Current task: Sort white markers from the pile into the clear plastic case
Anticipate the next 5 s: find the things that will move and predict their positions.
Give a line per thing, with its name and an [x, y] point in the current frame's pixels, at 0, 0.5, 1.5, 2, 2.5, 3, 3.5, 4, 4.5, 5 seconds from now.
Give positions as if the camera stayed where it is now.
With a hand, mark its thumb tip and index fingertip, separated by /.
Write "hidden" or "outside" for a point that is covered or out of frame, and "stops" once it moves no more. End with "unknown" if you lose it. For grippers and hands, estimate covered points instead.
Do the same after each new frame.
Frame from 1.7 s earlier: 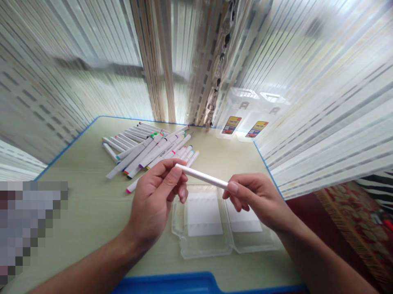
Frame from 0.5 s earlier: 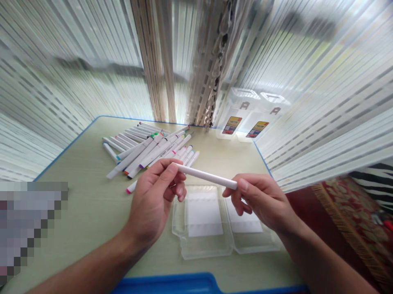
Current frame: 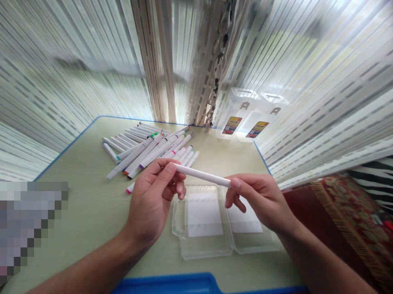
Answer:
white marker: [204, 176] [205, 178] [226, 198] [228, 201] stops
left hand: [178, 165]/[179, 166] [185, 169]/[184, 170] [212, 194]/[212, 197] [218, 203]/[222, 204] [224, 208]/[225, 203] [227, 212]/[231, 204] [225, 216]/[232, 204] [223, 216]/[233, 205] [222, 215]/[231, 203] [223, 215]/[230, 202]
right hand: [229, 180]/[227, 206] [223, 185]/[214, 186] [210, 204]/[211, 204] [209, 211]/[225, 216] [210, 209]/[231, 220] [210, 210]/[225, 222] [211, 212]/[223, 222] [210, 213]/[219, 222] [211, 213]/[217, 221] [210, 212]/[223, 219]

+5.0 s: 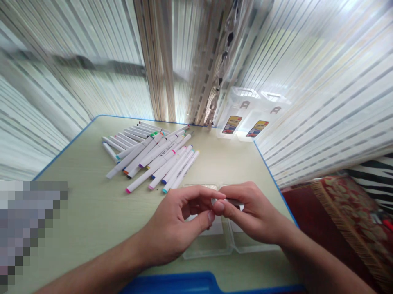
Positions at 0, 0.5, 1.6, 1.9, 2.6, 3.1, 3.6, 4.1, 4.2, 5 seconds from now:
white marker: [229, 202] [227, 201] [216, 193] [214, 191] [207, 181] [204, 178] [204, 180] [205, 177] [206, 177] [223, 186]
left hand: [223, 214]/[230, 202] [215, 209]/[219, 198] [195, 180]/[199, 180] [190, 176]/[195, 176] [180, 169]/[181, 168] [176, 166]/[177, 164] [175, 166]/[176, 164] [178, 164]/[178, 162] [179, 165]/[179, 162] [201, 178]/[201, 175]
right hand: [210, 211]/[223, 218] [211, 210]/[221, 218] [214, 199]/[226, 215] [215, 197]/[226, 215] [221, 188]/[207, 185] [231, 190]/[213, 177] [235, 195]/[216, 176] [235, 188]/[217, 172] [235, 187]/[216, 171] [223, 192]/[212, 183]

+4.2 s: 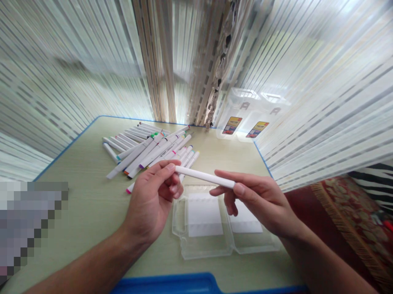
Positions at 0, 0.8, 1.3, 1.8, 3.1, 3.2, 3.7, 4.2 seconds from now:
white marker: [206, 177] [223, 187] [221, 192] [225, 197] [229, 203] [229, 203] [226, 200] [221, 195]
left hand: [179, 166]/[179, 163] [201, 178]/[201, 175] [214, 193]/[212, 185] [211, 201]/[226, 188] [220, 209]/[227, 205] [219, 209]/[227, 206] [216, 204]/[221, 198] [206, 192]/[210, 187]
right hand: [234, 188]/[216, 171] [222, 192]/[212, 184] [214, 196]/[210, 197] [212, 201]/[213, 207] [209, 211]/[235, 220] [209, 212]/[232, 221] [212, 207]/[222, 220] [217, 198]/[224, 217]

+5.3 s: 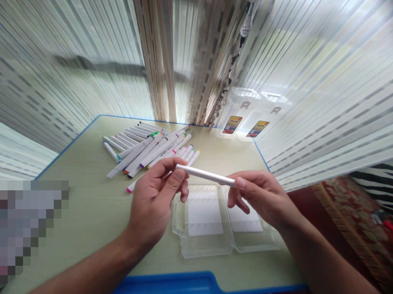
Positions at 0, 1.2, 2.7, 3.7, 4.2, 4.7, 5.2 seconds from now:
white marker: [207, 175] [207, 173] [226, 197] [229, 202] [229, 203] [229, 204] [224, 201]
left hand: [186, 170]/[187, 166] [184, 166]/[184, 162] [216, 206]/[222, 192] [223, 216]/[228, 204] [221, 212]/[229, 204] [220, 213]/[229, 205] [215, 208]/[221, 198]
right hand: [234, 181]/[222, 191] [241, 181]/[223, 172] [213, 202]/[215, 205] [211, 210]/[228, 221] [211, 212]/[229, 221] [211, 216]/[230, 223] [215, 208]/[219, 218]

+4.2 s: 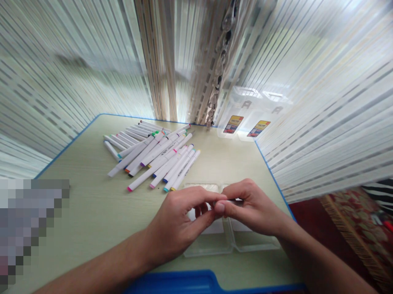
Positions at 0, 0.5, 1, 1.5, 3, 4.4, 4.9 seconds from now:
white marker: [230, 202] [230, 203] [225, 200] [218, 189] [205, 174] stops
left hand: [222, 211]/[230, 203] [221, 212]/[230, 204] [216, 206]/[222, 197] [206, 184]/[207, 179] [186, 165]/[185, 161] [184, 163]/[186, 161] [183, 163]/[183, 164]
right hand: [212, 211]/[230, 220] [212, 215]/[231, 222] [217, 207]/[220, 217] [218, 194]/[226, 213] [230, 186]/[212, 176] [234, 185]/[216, 170] [231, 181]/[214, 171]

